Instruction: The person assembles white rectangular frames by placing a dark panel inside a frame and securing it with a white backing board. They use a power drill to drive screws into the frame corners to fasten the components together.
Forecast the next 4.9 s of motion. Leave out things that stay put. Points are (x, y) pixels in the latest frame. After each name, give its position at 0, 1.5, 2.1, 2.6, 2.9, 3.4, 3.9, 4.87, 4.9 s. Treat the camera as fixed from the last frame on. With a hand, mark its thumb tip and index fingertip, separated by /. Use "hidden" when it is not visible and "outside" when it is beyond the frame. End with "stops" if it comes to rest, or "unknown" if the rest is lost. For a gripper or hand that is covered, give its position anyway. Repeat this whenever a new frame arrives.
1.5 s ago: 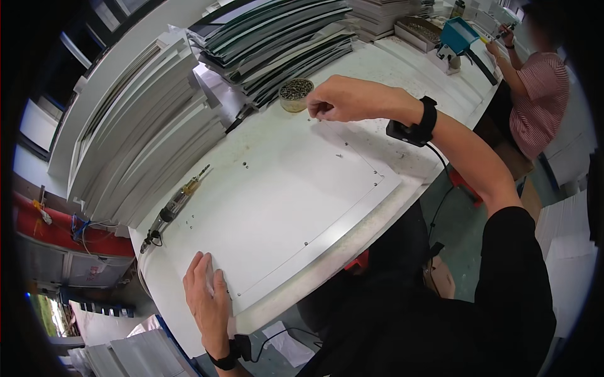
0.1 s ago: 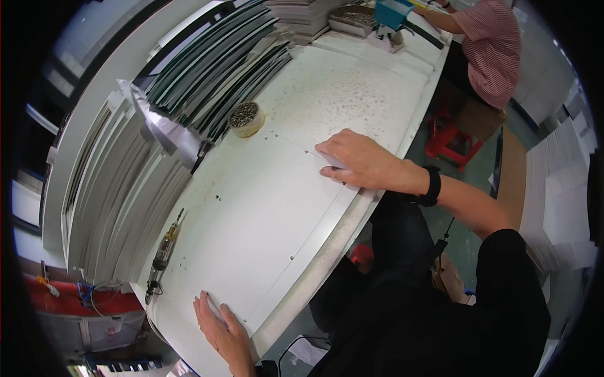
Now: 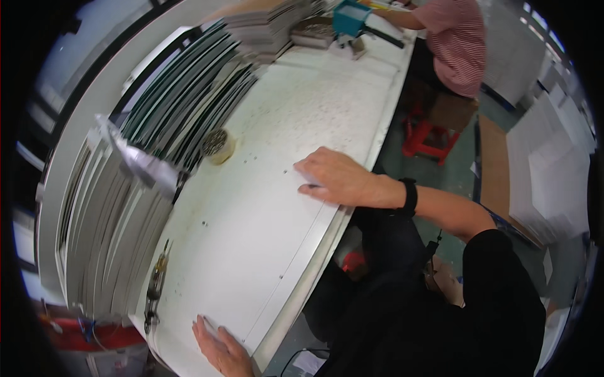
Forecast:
white framed mirror with backing board: (257, 243) (479, 192) (537, 206) (541, 264) (533, 297) (521, 314) (527, 306) (542, 248) (542, 246)
large white foam sheet: hidden (536, 354) (536, 354) (536, 354) (536, 354) (538, 351) hidden (529, 186) (527, 184)
left hand: (219, 335)/(200, 324) (430, 176)/(428, 183) (509, 172)/(504, 173) (518, 227)/(514, 221) (549, 314)/(554, 314) (535, 340)/(536, 342) unknown
right hand: (305, 191)/(303, 171) (495, 211)/(503, 206) (533, 258)/(540, 259) (526, 295)/(518, 295) (514, 317)/(506, 318) (502, 326)/(493, 326) (505, 330)/(497, 332) (542, 272)/(535, 282) (543, 270)/(536, 280)

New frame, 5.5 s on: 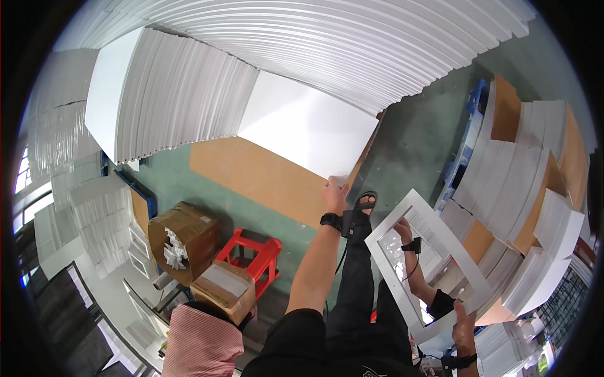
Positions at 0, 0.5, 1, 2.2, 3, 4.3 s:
white framed mirror with backing board: (428, 264) (431, 265) (401, 224) (309, 126) stops
small white foam sheet: (568, 233) (568, 233) (568, 233) (568, 233) (568, 233) (533, 226)
left hand: (330, 176)/(337, 178) (305, 155)/(297, 157) (282, 177)/(284, 176) (270, 142)/(266, 144) (390, 185)/(394, 178) (504, 247)/(501, 233)
right hand: (457, 303)/(463, 295) (460, 304)/(467, 292) (451, 277)/(449, 270) (354, 131)/(357, 150) (444, 209)/(445, 203) (509, 286)/(512, 280)

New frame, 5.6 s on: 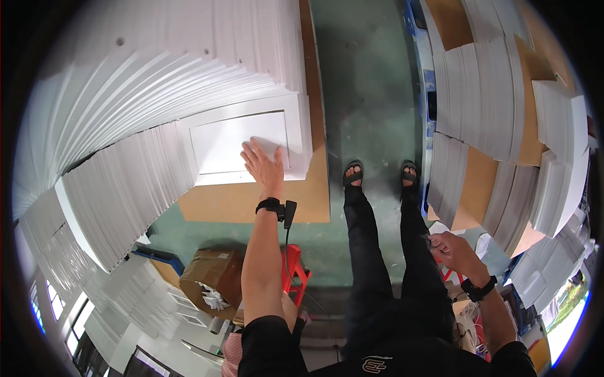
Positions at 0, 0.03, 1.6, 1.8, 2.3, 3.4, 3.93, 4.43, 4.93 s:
small white foam sheet: (239, 142) (240, 142) (589, 219) (589, 219) hidden hidden hidden hidden hidden
large white foam sheet: (572, 184) (572, 184) (571, 192) (576, 199) (587, 221) (261, 162) (245, 150) (245, 145) (245, 142)
left hand: (281, 149)/(252, 139) (281, 148)/(252, 138) (565, 182)/(573, 174) (570, 184)/(577, 176) (574, 190)/(571, 173) (270, 192)/(275, 191) (252, 176)/(256, 177) (250, 168)/(257, 168) (247, 165)/(254, 166)
right hand: (433, 253)/(432, 238) (433, 252)/(433, 238) (545, 234)/(545, 230) (544, 238)/(543, 233) (548, 264)/(549, 259) (473, 246)/(470, 233) (457, 241)/(454, 231) (453, 246)/(450, 236) (447, 251)/(444, 241)

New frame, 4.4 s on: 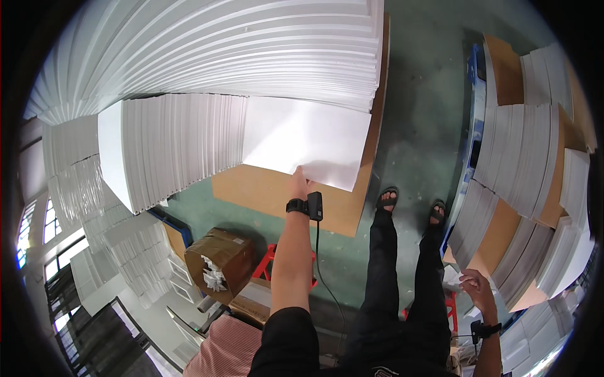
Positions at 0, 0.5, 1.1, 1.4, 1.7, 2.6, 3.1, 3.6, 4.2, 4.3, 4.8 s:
left hand: (300, 165)/(305, 166) (298, 160)/(303, 164) (308, 158)/(316, 164) (323, 184)/(326, 185) (390, 272)/(390, 270) (411, 345)/(416, 341) (417, 361)/(419, 357) outside outside outside outside
right hand: (465, 283)/(464, 274) (459, 287)/(458, 277) (470, 285)/(470, 274) (471, 282)/(471, 271) (474, 270)/(472, 258) (371, 331)/(377, 327) (350, 343)/(353, 339) outside outside outside outside

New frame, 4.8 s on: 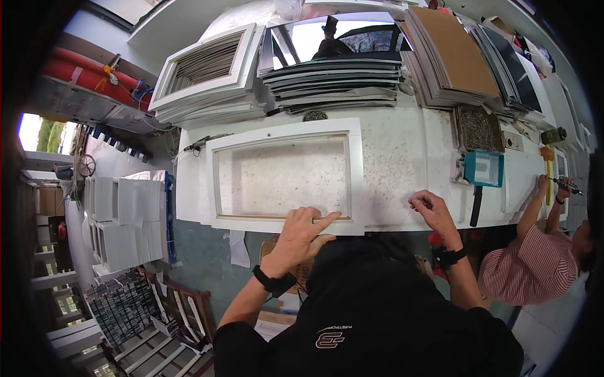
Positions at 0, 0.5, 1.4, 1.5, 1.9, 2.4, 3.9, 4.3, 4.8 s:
white rectangular frame: (286, 177) (312, 181) (324, 181) stops
dark-backed mirror panel: (332, 41) (332, 41) (344, 33) (347, 29) (381, 13) (334, 166) (324, 181) (329, 179) (328, 180)
left hand: (331, 237)/(337, 213) (353, 221)/(358, 204) (346, 66)/(338, 41) (340, 58)/(336, 35) (318, 26)/(322, 16) (281, 118)/(280, 109) (263, 189)/(257, 180) (320, 189)/(313, 161) (342, 192)/(340, 158)
right hand: (414, 201)/(412, 201) (421, 198)/(420, 199) (409, 38)/(414, 50) (411, 26)/(413, 38) (473, 11)/(469, 7) (398, 159)/(392, 155) (367, 168)/(389, 183) (370, 174)/(393, 181) (409, 184)/(416, 188)

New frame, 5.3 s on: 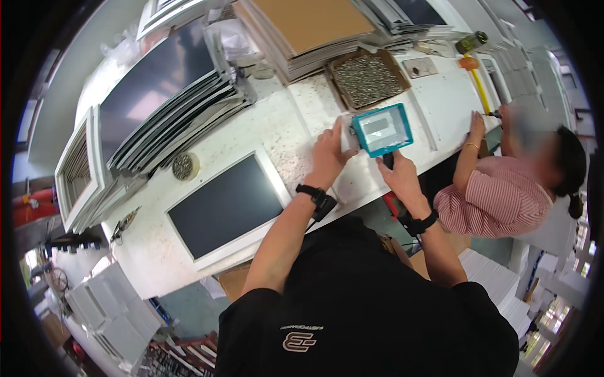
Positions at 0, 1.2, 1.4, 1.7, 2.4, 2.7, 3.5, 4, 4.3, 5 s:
teal glue roller with black handle: (382, 131) (287, 148) (272, 158) (262, 163) (248, 175) (207, 197) (189, 185) (278, 194) (242, 218) (173, 238)
left hand: (354, 152)/(339, 119) (245, 220)/(229, 205) (239, 224)/(221, 212) (241, 223)/(222, 211) (196, 246)/(178, 249) (198, 245)/(181, 247) (196, 243)/(180, 246) (195, 243)/(179, 245) (188, 254)/(176, 249) (192, 248)/(176, 248)
right hand: (379, 161)/(389, 156) (327, 157)/(327, 152) (312, 156)/(314, 149) (302, 157)/(302, 149) (287, 167)/(285, 157) (249, 183)/(243, 174) (230, 177)/(228, 168) (314, 189)/(315, 180) (280, 205)/(276, 196) (207, 219)/(204, 208)

